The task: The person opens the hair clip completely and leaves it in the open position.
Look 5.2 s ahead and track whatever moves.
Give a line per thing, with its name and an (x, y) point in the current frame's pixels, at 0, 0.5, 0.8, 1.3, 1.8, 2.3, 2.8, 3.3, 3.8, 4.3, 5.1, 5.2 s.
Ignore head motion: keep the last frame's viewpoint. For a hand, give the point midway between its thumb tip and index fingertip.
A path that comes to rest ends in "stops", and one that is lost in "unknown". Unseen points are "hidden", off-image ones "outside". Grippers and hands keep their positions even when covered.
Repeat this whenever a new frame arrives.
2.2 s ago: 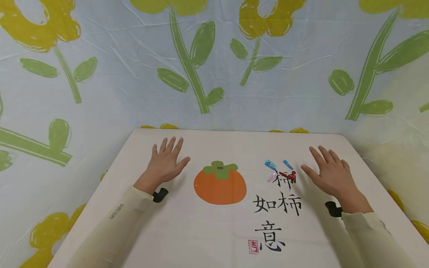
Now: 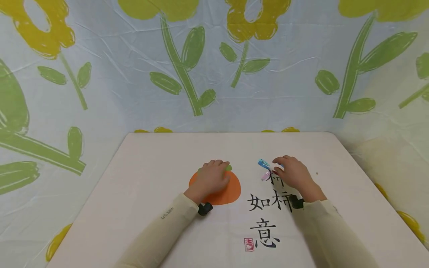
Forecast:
pink hair clip: (265, 176) (265, 176) (265, 176) (265, 176) (265, 176) (265, 176) (264, 177) (264, 177) (261, 175) (257, 172) (248, 170) (247, 169)
left hand: (229, 169) (236, 173) (242, 176) (250, 178) (256, 180) (259, 181) (261, 179) (261, 179) (258, 175) (254, 173) (247, 171) (245, 171)
right hand: (276, 167) (273, 168) (272, 169) (270, 170) (269, 172) (269, 174) (269, 176) (269, 177) (267, 176) (264, 173) (254, 170) (252, 170)

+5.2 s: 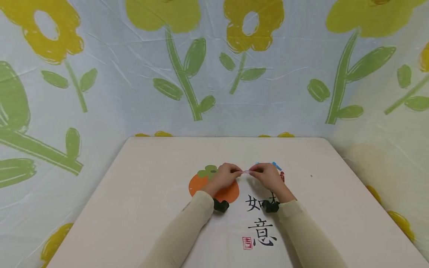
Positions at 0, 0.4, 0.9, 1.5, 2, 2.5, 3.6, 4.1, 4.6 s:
pink hair clip: (245, 172) (241, 172) (233, 172) (224, 172) (221, 173) (221, 174) (220, 176) stops
left hand: (244, 174) (239, 173) (232, 173) (223, 174) (219, 174) (218, 175) (218, 176) stops
right hand: (250, 173) (245, 172) (238, 172) (230, 173) (226, 173) (226, 175) (225, 176) stops

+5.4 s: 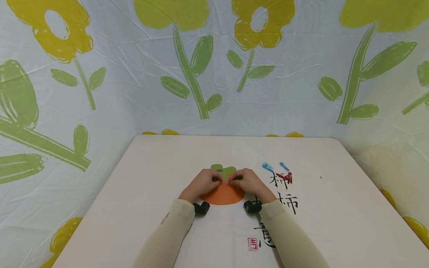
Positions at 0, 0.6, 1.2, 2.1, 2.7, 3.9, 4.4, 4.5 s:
left hand: (222, 184) (222, 185) (222, 185) (224, 182) (236, 178) (254, 171) (261, 167) (262, 167)
right hand: (231, 184) (230, 185) (230, 185) (236, 181) (246, 176) (269, 168) (274, 168) (275, 168)

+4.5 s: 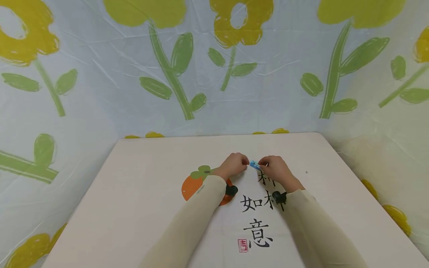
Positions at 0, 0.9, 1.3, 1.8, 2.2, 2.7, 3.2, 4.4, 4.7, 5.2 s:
blue hair clip: (255, 166) (254, 164) (254, 165) (251, 166) (246, 166) (243, 165) (236, 168) (218, 175) stops
left hand: (249, 165) (251, 163) (252, 164) (249, 166) (245, 166) (241, 166) (234, 169) (216, 175) stops
right hand: (261, 166) (259, 167) (259, 168) (256, 168) (252, 168) (246, 168) (240, 168) (223, 174) stops

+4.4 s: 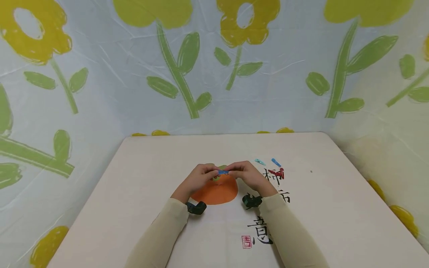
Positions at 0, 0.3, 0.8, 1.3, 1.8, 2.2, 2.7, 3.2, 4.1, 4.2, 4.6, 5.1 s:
blue hair clip: (223, 173) (223, 173) (223, 175) (222, 176) (218, 178) (217, 182) (216, 186) (214, 188) stops
left hand: (221, 174) (221, 175) (220, 175) (220, 177) (217, 178) (214, 181) (212, 186) (212, 189) (210, 187) (210, 188) (212, 184) (222, 174)
right hand: (228, 172) (227, 174) (227, 175) (226, 176) (223, 178) (221, 182) (220, 188) (219, 191) (220, 191) (219, 191) (222, 187) (232, 181)

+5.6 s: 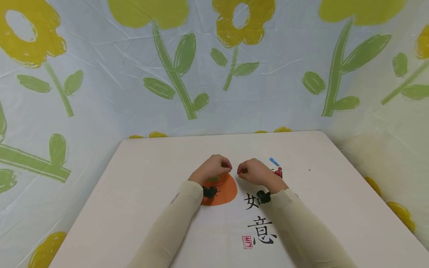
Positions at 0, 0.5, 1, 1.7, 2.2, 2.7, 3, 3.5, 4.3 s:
left hand: (232, 171) (240, 166) (246, 162) (253, 160) (255, 160) (257, 160) (256, 161) stops
right hand: (240, 176) (250, 170) (257, 165) (262, 162) stops

